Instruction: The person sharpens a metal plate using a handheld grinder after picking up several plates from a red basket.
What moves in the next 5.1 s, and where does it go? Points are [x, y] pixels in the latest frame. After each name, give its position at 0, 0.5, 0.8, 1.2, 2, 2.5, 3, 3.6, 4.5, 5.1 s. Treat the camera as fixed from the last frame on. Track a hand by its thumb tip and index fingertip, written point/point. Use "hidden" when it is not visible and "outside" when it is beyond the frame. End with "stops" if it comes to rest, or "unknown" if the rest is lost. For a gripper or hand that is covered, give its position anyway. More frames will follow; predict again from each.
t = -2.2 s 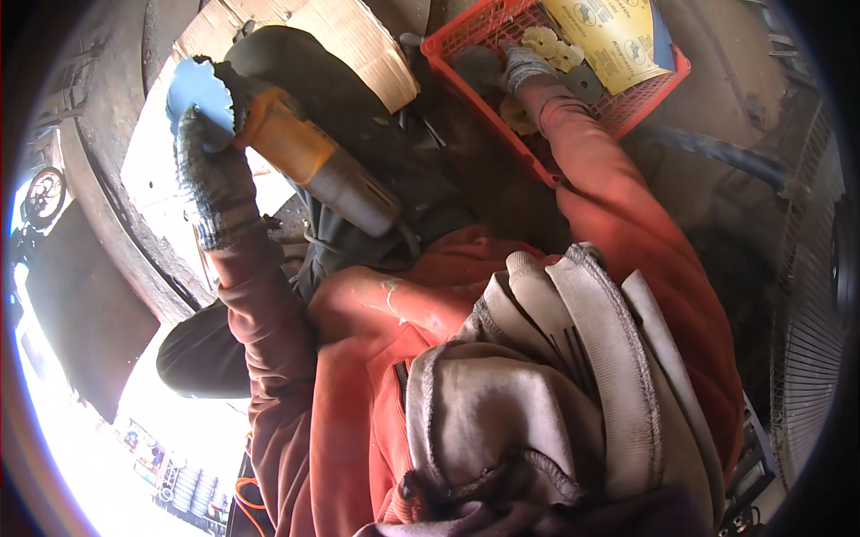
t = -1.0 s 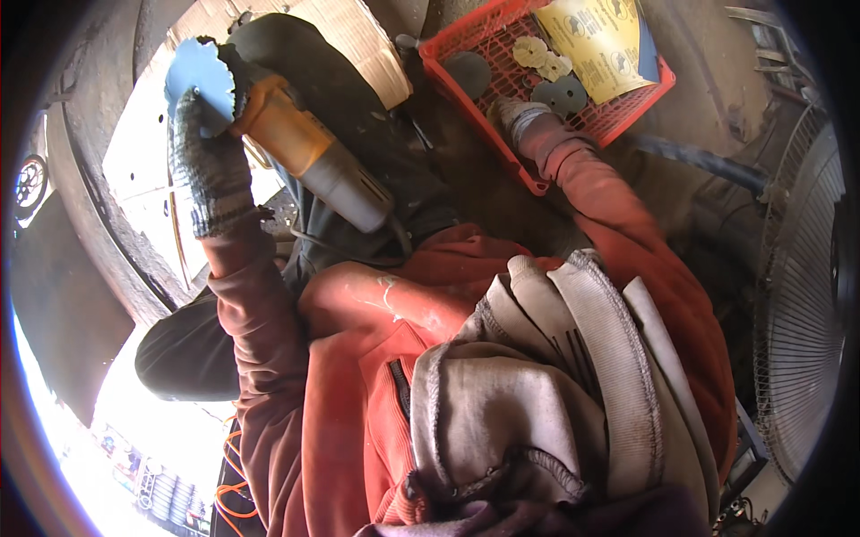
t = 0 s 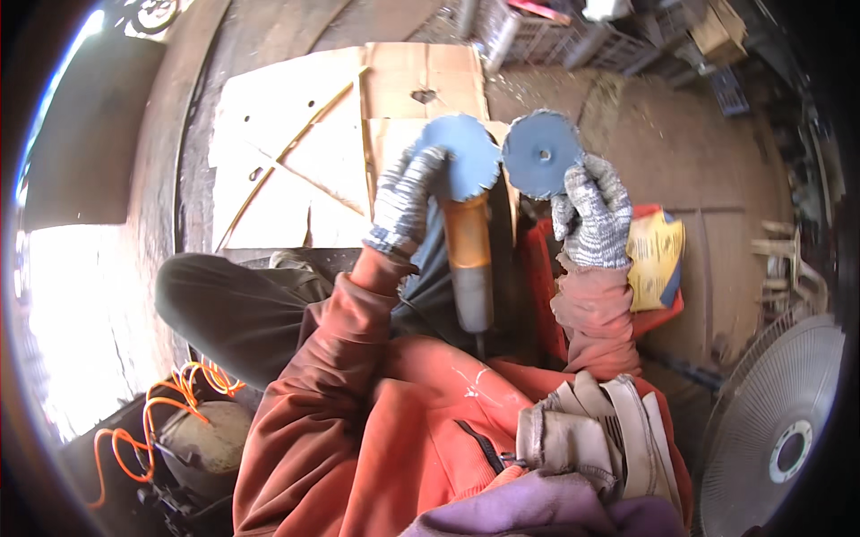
ragged blue sanding disc: [543, 154] [448, 156] [449, 158] [453, 158] [456, 159] [466, 161] [464, 160] [451, 155] stops
round blue sanding disc: [550, 252] [550, 252] [550, 252] [550, 252] [550, 252] [550, 252] [550, 252] [550, 252] [588, 258] [572, 270]
left hand: [435, 156]/[440, 143] [414, 145]/[437, 130] [434, 157]/[444, 137] [440, 158]/[448, 139] [448, 159]/[444, 143] [449, 158]/[460, 131] [453, 155]/[454, 141] [456, 165]/[445, 130] [445, 163]/[435, 129] [448, 168]/[441, 135]
right hand: [569, 174]/[570, 164] [480, 154]/[487, 145] [483, 153]/[487, 144] [475, 152]/[486, 144] [470, 154]/[487, 163] [481, 146]/[486, 153] [470, 152]/[481, 152] [597, 209]/[595, 213] [586, 253]/[594, 250] [577, 258]/[585, 261]

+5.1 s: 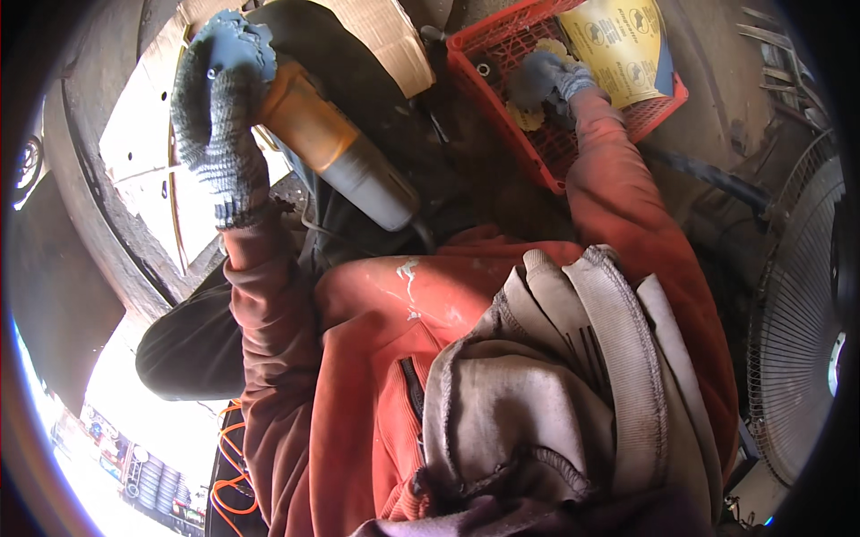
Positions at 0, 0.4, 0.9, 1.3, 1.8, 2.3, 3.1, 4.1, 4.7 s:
orange and grey angle grinder: [331, 145] [330, 142] [317, 134] [307, 141] [304, 149] [326, 136] stops
round blue sanding disc: [531, 81] [546, 73] outside [135, 134] [133, 153] [212, 61] [238, 47] stops
yellow-backed sandpaper sheet: [621, 48] [621, 48] [621, 48] [621, 48] [621, 48] [621, 48] [621, 48] [620, 47] [664, 38]
dark grey sanding disc: [563, 113] [563, 113] hidden hidden hidden hidden [571, 109] [536, 107] [536, 107]
left hand: [237, 72]/[218, 44] [233, 70]/[220, 39] [246, 80]/[223, 35] [205, 89]/[207, 47] [220, 76]/[210, 45] [219, 73]/[205, 43] [214, 66]/[203, 38] [208, 77]/[200, 45] [212, 72]/[205, 40]
right hand: [534, 64]/[548, 65] [550, 83]/[557, 71] outside [258, 50]/outside [257, 67]/outside [283, 20]/outside [568, 95]/[580, 90] [662, 51]/[674, 49] [715, 45]/[728, 42]

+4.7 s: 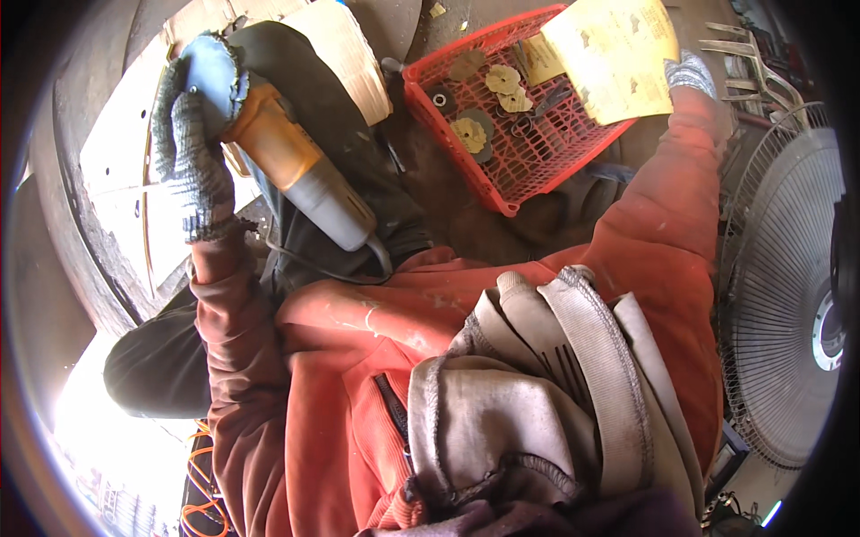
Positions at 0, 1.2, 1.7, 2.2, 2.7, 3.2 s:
orange and grey angle grinder: [290, 161] [273, 166] [279, 166] [284, 167] [317, 145] [311, 149]
round blue sanding disc: [211, 82] [224, 79] [227, 92] [234, 90] [259, 50] [284, 33]
yellow-backed sandpaper sheet: [613, 56] [270, 196] stops
metal lock nut: [439, 99] hidden hidden [204, 85] [245, 46] hidden
left hand: [188, 98]/[183, 67] [233, 91]/[211, 57] [247, 91]/[210, 55] [264, 96]/[220, 53] [300, 83]/[259, 62] [295, 71]/[255, 69]
right hand: [666, 58]/[680, 53] outside [229, 79]/[208, 74] [226, 78]/[203, 71] [275, 51]/[251, 30] [307, 21]/[301, 17]

